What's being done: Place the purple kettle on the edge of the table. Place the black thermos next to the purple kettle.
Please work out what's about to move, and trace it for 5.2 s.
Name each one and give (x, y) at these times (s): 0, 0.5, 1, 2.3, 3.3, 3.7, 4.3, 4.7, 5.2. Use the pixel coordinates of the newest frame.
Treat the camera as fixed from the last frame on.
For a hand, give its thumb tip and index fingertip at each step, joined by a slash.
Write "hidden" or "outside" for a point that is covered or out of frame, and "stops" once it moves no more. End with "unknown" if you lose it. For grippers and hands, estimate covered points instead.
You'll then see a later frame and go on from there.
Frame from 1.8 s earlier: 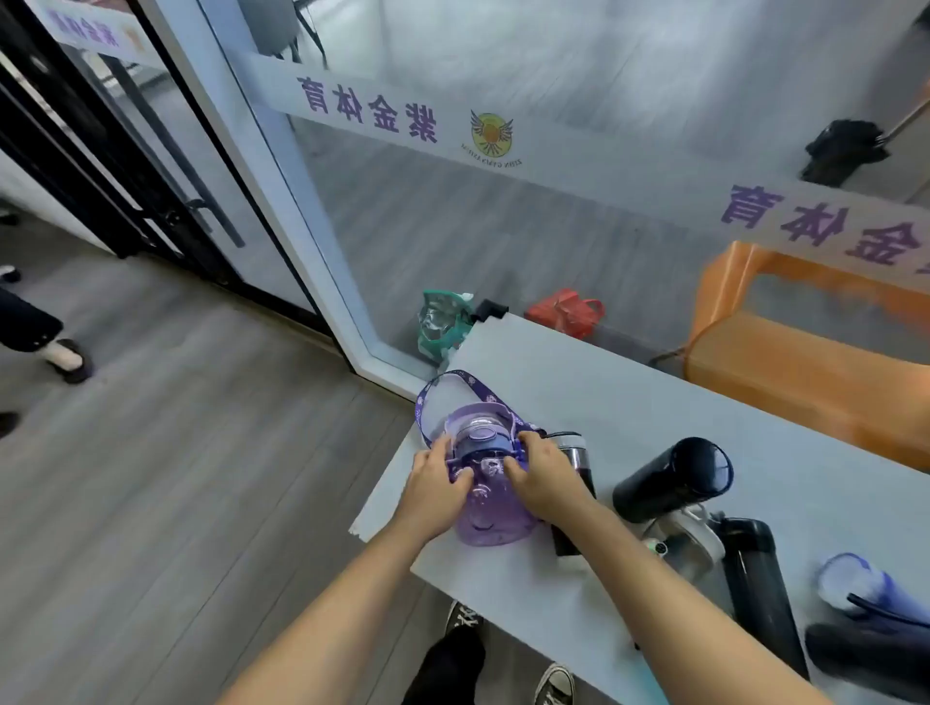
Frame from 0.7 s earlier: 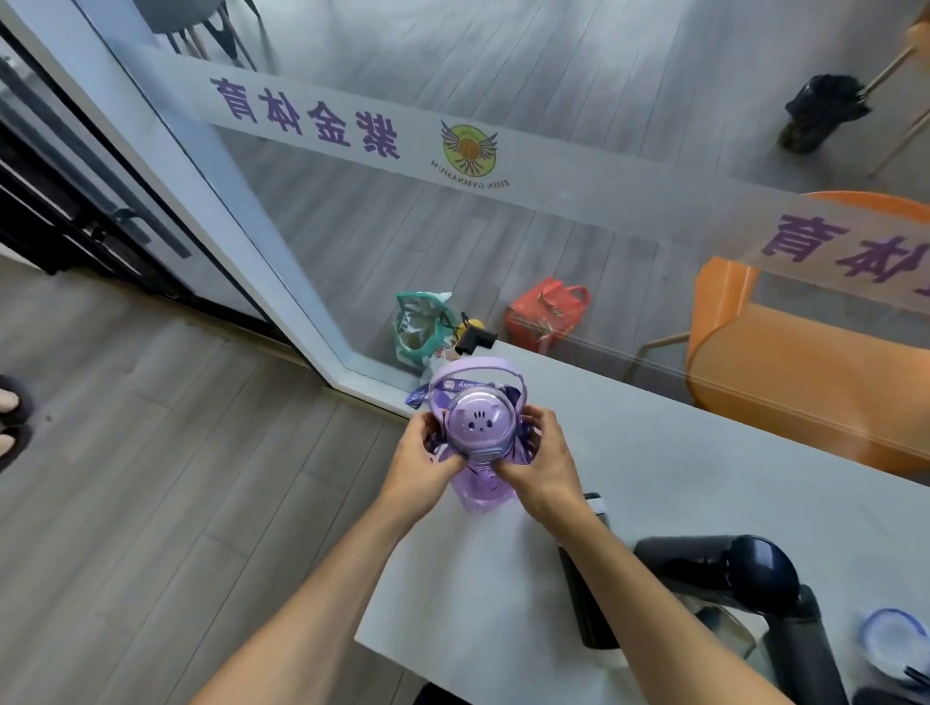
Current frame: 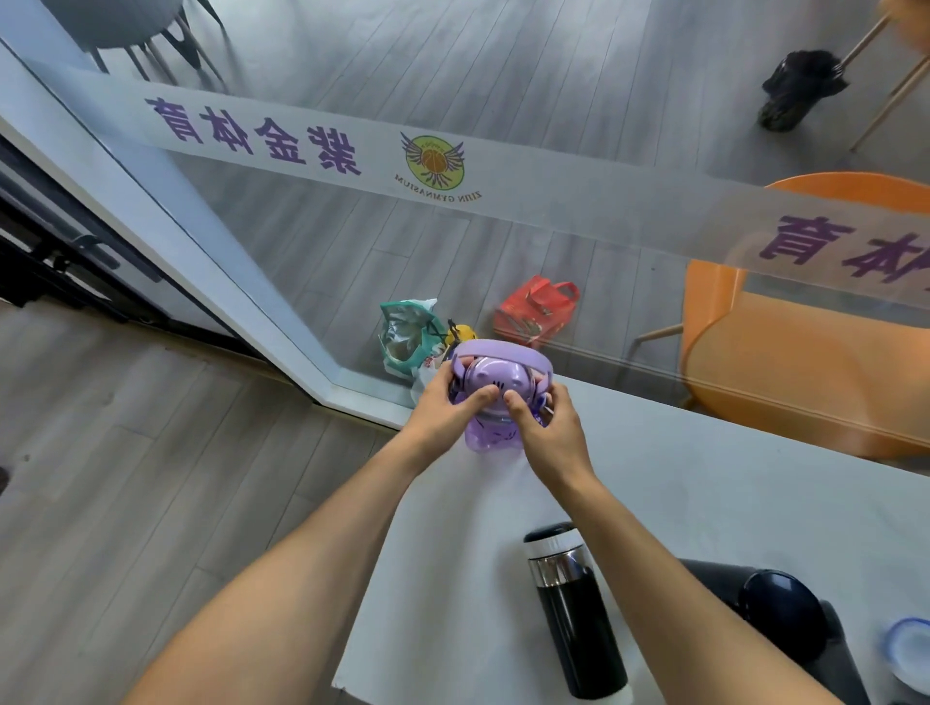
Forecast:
purple kettle with strap: (498, 395) (506, 369) stops
black thermos with silver band: (575, 613) (575, 613) (575, 613) (503, 566) (621, 434) (638, 406) (638, 397) stops
left hand: (495, 393)/(481, 363) (502, 362)/(488, 339) (450, 542)/(422, 517) (477, 585)/(475, 543) (609, 431)/(604, 419) (626, 400)/(618, 383) (624, 387)/(618, 370) (629, 415)/(618, 396) (709, 595)/(703, 560)
right hand: (507, 392)/(520, 393) (515, 361)/(527, 359) (521, 446)/(544, 432) (525, 576)/(531, 551) (648, 420)/(642, 429) (669, 387)/(662, 400) (671, 377)/(661, 387) (730, 413)/(716, 418) (825, 609)/(773, 606)

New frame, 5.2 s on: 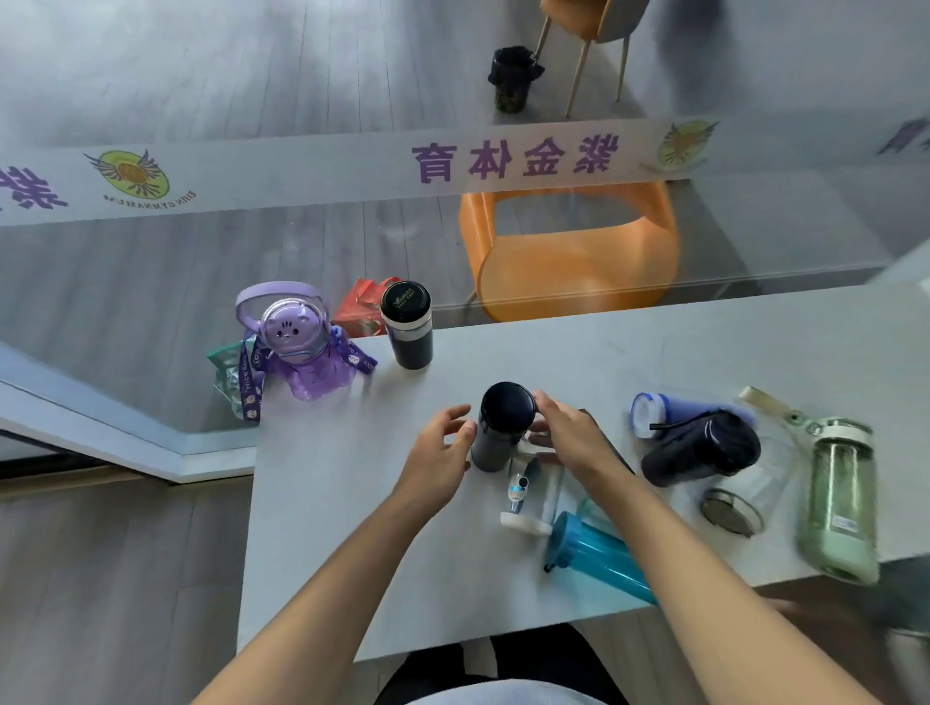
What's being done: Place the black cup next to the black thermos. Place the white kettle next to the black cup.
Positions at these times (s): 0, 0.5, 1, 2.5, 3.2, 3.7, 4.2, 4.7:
tall plain black flask cup: (501, 424) (497, 419) (509, 326) (498, 308) stops
white-lidded clear straw bottle: (532, 490) (532, 490) (532, 490) (532, 490) (507, 454) (503, 480) (516, 431) (580, 336)
left hand: (469, 421)/(469, 405) (491, 410)/(484, 404) (506, 309)/(499, 310) (483, 334)/(471, 334) (489, 437)/(483, 438) (492, 504)/(474, 490) (506, 453)/(484, 433) (568, 354)/(556, 339)
right hand: (537, 394)/(522, 414) (515, 396)/(507, 403) (525, 293)/(517, 310) (537, 298)/(535, 315) (525, 423)/(522, 439) (519, 471)/(514, 453) (534, 421)/(534, 418) (605, 336)/(599, 336)

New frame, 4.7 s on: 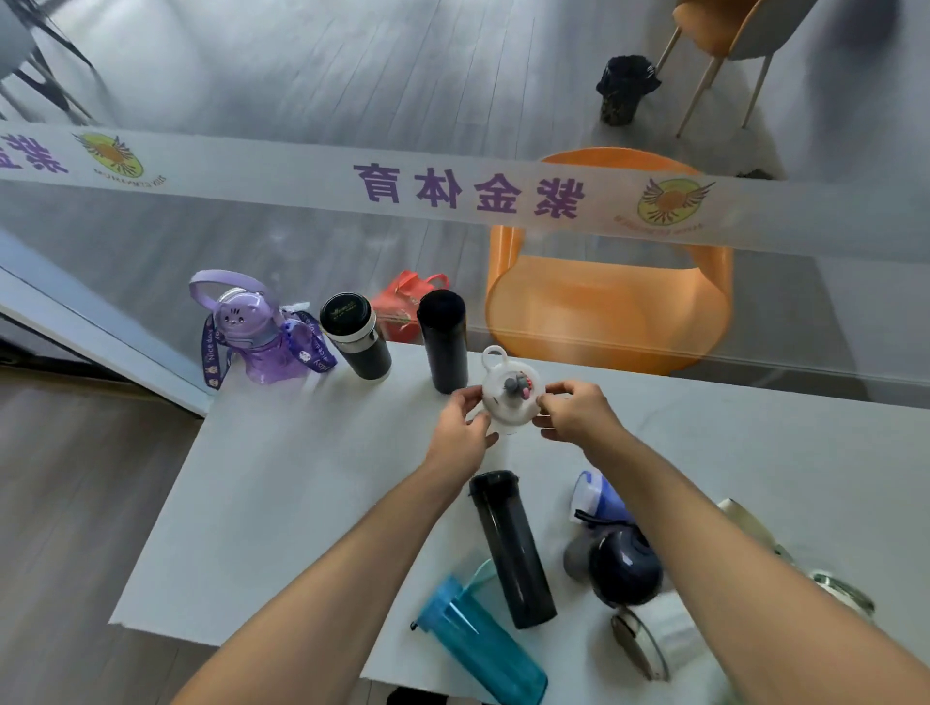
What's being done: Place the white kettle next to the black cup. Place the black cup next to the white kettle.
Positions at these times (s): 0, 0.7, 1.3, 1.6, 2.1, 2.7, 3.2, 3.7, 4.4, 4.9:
white-lidded clear straw bottle: (511, 394) (532, 369) stops
slim smoky black bottle cup: (513, 548) (513, 548) (513, 548) (513, 548) (513, 548) (498, 504) (493, 523) (547, 460) (639, 385) (630, 370)
left hand: (487, 411)/(486, 390) (504, 392)/(506, 365) (500, 393)/(498, 362) (474, 468)/(485, 445) (462, 539)/(463, 516) (469, 500)/(470, 473) (467, 528)/(464, 513) (531, 486)/(516, 458) (622, 408)/(631, 376) (618, 391)/(620, 356)
right hand: (546, 400)/(544, 398) (557, 373)/(554, 370) (565, 372)/(568, 368) (584, 374)/(575, 378) (504, 512)/(511, 494) (513, 476)/(522, 463) (511, 514)/(512, 501) (578, 463)/(579, 450) (672, 371)/(661, 367) (660, 352)/(650, 351)

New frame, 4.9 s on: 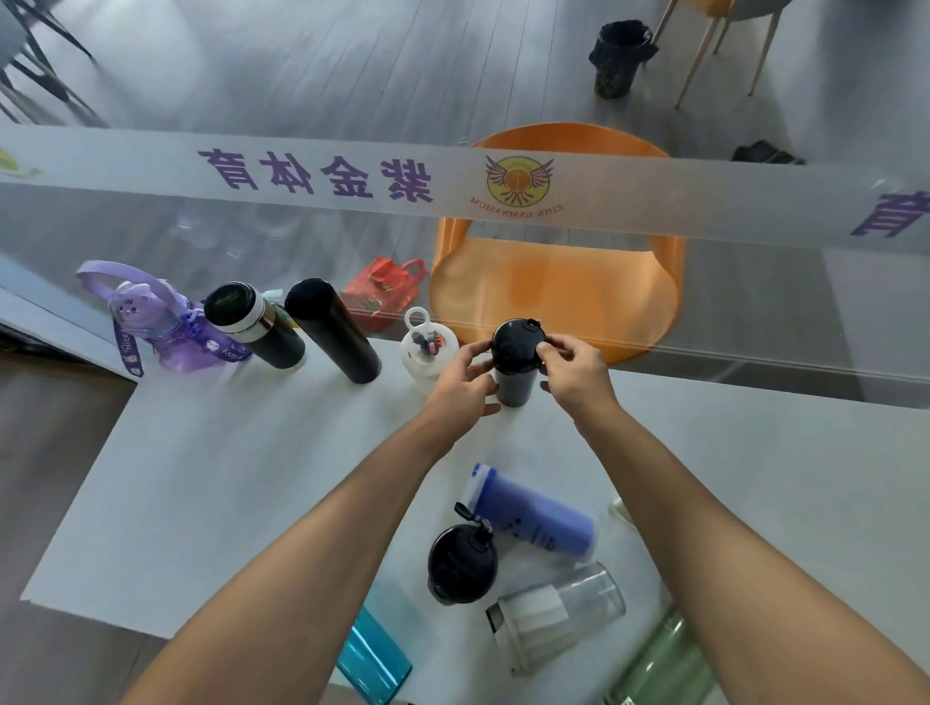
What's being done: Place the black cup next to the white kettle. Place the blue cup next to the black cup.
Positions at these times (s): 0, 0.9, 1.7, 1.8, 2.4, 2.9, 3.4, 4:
teal blue bottle cup: (372, 657) (372, 657) (359, 632) (364, 632) (320, 572) (325, 530) (553, 446) (628, 390)
left hand: (485, 384)/(496, 347) (385, 488)/(405, 463) (281, 628)/(296, 637) (284, 616)/(306, 631) (261, 601)/(260, 587) (253, 579)/(263, 535) (507, 475)/(515, 438) (600, 419)/(607, 388)
right hand: (539, 343)/(538, 341) (529, 389)/(524, 382) (310, 578)/(347, 580) (304, 567)/(348, 577) (311, 589)/(322, 568) (332, 557)/(367, 514) (593, 465)/(593, 440) (667, 382)/(669, 383)

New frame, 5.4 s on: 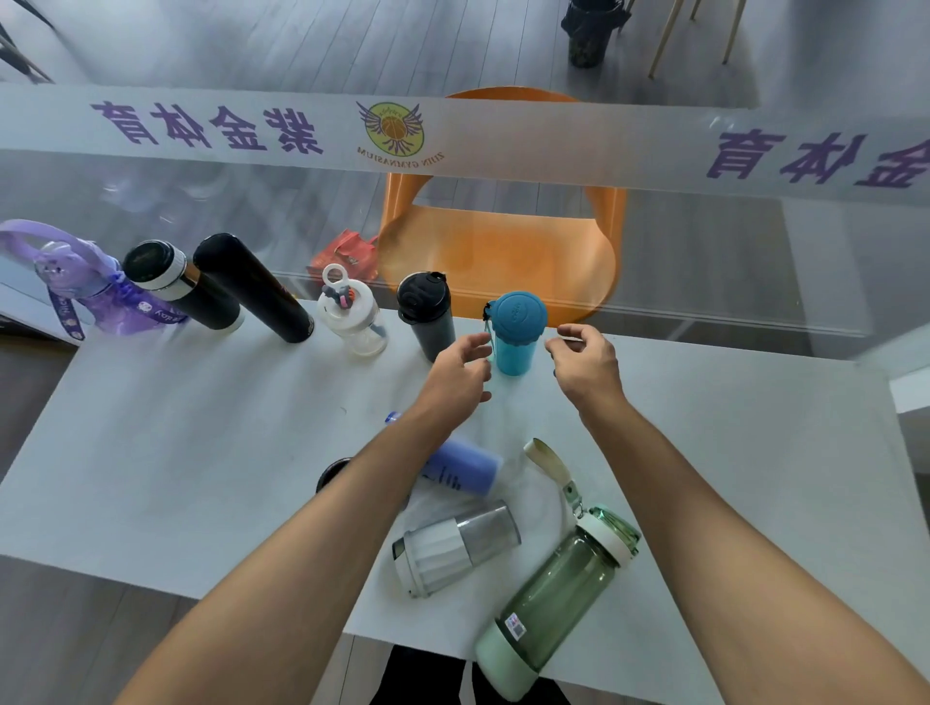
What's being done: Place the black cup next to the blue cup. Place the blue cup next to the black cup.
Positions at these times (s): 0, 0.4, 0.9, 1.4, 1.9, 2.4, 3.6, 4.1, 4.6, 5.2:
black cup with strap lid: (333, 475) (333, 475) (333, 475) (347, 493) (486, 444) (616, 364) (615, 339) stops
periwinkle blue cup with white lid: (455, 464) (455, 464) (455, 464) (455, 464) (455, 464) (455, 464) (455, 464) (455, 464) (407, 435) (432, 457)
left hand: (477, 364)/(489, 338) (462, 528)/(481, 510) (330, 535)/(325, 507) (311, 519)/(320, 493) (460, 470)/(460, 444) (603, 393)/(602, 361) (516, 449)/(532, 432) (378, 474)/(388, 476) (365, 432)/(375, 420) (412, 473)/(403, 461)
right hand: (551, 336)/(558, 331) (520, 446)/(518, 435) (408, 506)/(416, 481) (368, 481)/(366, 488) (527, 438)/(522, 435) (652, 356)/(644, 351) (624, 398)/(621, 395) (435, 428)/(438, 411) (411, 397)/(415, 396) (460, 449)/(454, 441)

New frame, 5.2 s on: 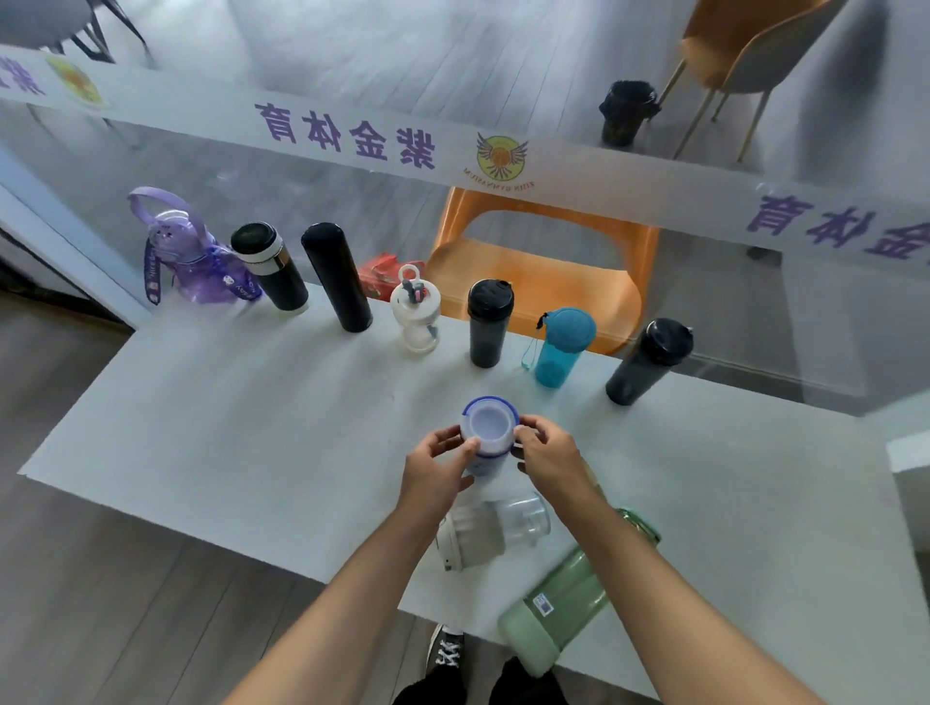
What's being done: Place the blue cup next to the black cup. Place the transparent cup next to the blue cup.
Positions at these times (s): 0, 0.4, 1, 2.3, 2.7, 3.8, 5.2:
periwinkle blue cup with white lid: (488, 433) (556, 424) (721, 444) (740, 388) stops
transparent cup with grey sleeve: (493, 531) (493, 531) (493, 531) (493, 531) (493, 531) (505, 506) (795, 466)
left hand: (475, 440)/(463, 433) (537, 433)/(527, 418) (713, 461)/(707, 436) (700, 444)/(701, 430) (541, 532)/(539, 495) (522, 536)/(486, 467) (795, 486)/(781, 445)
right hand: (516, 428)/(509, 422) (587, 431)/(586, 428) (767, 452)/(766, 448) (788, 423)/(785, 419) (643, 485)/(637, 468) (538, 517)/(527, 497) (841, 476)/(840, 471)

